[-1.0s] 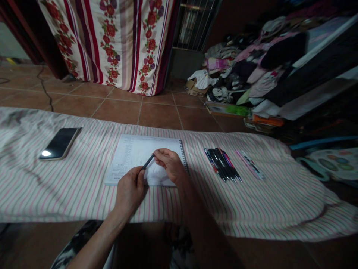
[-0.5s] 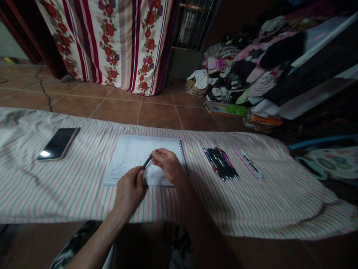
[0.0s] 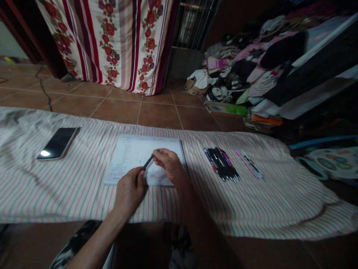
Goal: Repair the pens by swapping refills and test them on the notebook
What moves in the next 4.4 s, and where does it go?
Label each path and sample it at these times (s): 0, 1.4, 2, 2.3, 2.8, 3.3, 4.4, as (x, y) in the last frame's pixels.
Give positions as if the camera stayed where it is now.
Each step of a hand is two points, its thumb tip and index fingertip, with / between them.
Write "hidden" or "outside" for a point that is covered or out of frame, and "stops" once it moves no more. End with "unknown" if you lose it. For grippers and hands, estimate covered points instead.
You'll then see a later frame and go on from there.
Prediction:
right hand: (153, 150)/(154, 153) (165, 152)/(165, 151) (166, 159)/(162, 154) (169, 159)/(163, 155) (164, 156)/(162, 154) (158, 153)/(157, 155) (183, 142)/(184, 144)

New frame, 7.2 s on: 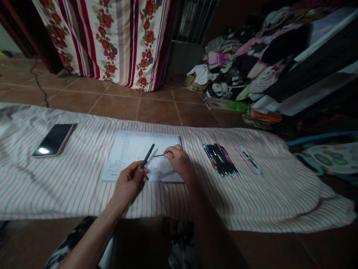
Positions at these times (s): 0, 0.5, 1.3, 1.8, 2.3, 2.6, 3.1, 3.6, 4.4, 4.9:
black pen barrel: (146, 159) (149, 162) (151, 164) (145, 163) (143, 165) (145, 164) (151, 164) (152, 166) stops
thin pen refill: (161, 155) (169, 136) (176, 135) (175, 135) (172, 137) (174, 137) (181, 139) (183, 139) stops
left hand: (147, 169)/(147, 164) (149, 169)/(149, 167) (150, 171)/(150, 169) (149, 168)/(149, 167) (147, 167)/(149, 166) (149, 169)/(149, 168) (154, 172)/(153, 171) stops
right hand: (167, 154)/(164, 155) (171, 144)/(169, 141) (171, 140)/(170, 139) (171, 140)/(172, 138) (173, 140)/(171, 135) (175, 137)/(173, 135) (186, 133)/(180, 137) (189, 133)/(183, 138) stops

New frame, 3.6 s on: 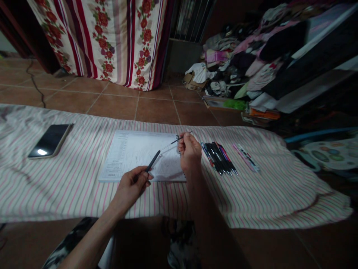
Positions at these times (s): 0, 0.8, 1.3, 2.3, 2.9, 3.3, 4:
black pen barrel: (150, 165) (152, 166) (152, 166) (141, 160) (136, 160) (129, 157) (125, 162)
left hand: (152, 173)/(151, 171) (152, 174)/(152, 173) (151, 174)/(152, 173) (143, 166)/(144, 165) (138, 166)/(140, 164) (131, 163)/(134, 160) (128, 165)/(131, 163)
right hand: (186, 132)/(181, 136) (187, 132)/(182, 138) (185, 132)/(180, 138) (157, 145)/(154, 148) unknown

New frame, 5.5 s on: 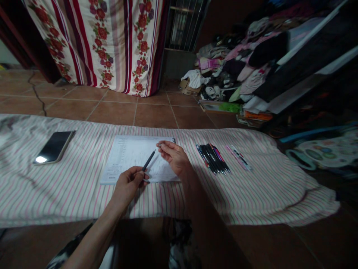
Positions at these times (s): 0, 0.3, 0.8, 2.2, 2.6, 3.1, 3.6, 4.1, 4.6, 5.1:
silver pen tip cone: (158, 146) (157, 148) (155, 151) (155, 152) (155, 150) (157, 146) (155, 149) (152, 151) (152, 147) (153, 147)
right hand: (160, 145)/(160, 143) (158, 146)/(157, 145) (155, 150)/(154, 147) (153, 152)/(153, 152) (153, 146)/(157, 152) (157, 146)/(154, 145) (152, 146)/(154, 150) (149, 149)/(151, 151) (152, 148)/(149, 147) (151, 148)/(149, 148)

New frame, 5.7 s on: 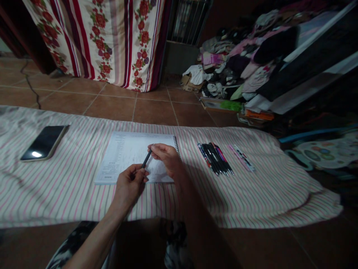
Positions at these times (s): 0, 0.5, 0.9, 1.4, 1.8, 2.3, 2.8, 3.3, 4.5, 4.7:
black pen barrel: (145, 162) (141, 162) (188, 137) (190, 141) (187, 143) (188, 140) (187, 142) (186, 141) (187, 138) (184, 136)
silver pen tip cone: (152, 149) (145, 145) (166, 141) (172, 143) (171, 144) (173, 146) (170, 143) (169, 145) (172, 147) (173, 148)
left hand: (149, 169)/(147, 169) (145, 164)/(144, 168) (148, 169)/(148, 169) (149, 175)/(150, 171) stops
right hand: (151, 146)/(148, 148) (147, 158)/(137, 153) (173, 137)/(168, 140) (174, 140)/(173, 142) (174, 142)/(172, 142) (175, 143)/(173, 145) (174, 142)/(172, 142) (174, 142)/(171, 143) (177, 142)/(174, 144) (177, 142)/(175, 141)

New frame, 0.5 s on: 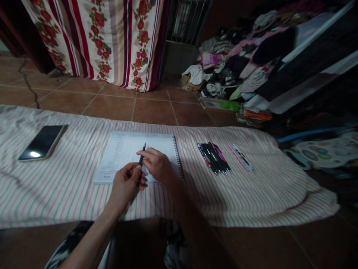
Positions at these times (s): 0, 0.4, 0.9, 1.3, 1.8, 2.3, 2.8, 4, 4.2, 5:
black pen barrel: (140, 161) (188, 137) (190, 141) (186, 143) (188, 140) (187, 142) (186, 141) (186, 137) (184, 135) (190, 141)
silver pen tip cone: (145, 145) (165, 141) (171, 143) (170, 143) (173, 146) (170, 143) (169, 145) (171, 147) (173, 148) hidden
left hand: (144, 164)/(144, 168) (147, 168)/(147, 168) (149, 174)/(150, 171) (149, 174)/(150, 170) (150, 175)/(150, 171) (150, 176)/(151, 171) (149, 175)/(150, 171) (150, 175)/(150, 174) (150, 175)/(150, 173) (154, 179)/(154, 174)
right hand: (146, 158)/(137, 153) (172, 137)/(168, 139) (174, 140)/(173, 141) (173, 142)/(172, 142) (175, 143)/(172, 145) (174, 141)/(171, 142) (174, 142)/(170, 143) (177, 142)/(174, 144) (176, 142)/(175, 141) (190, 153)/(183, 155)

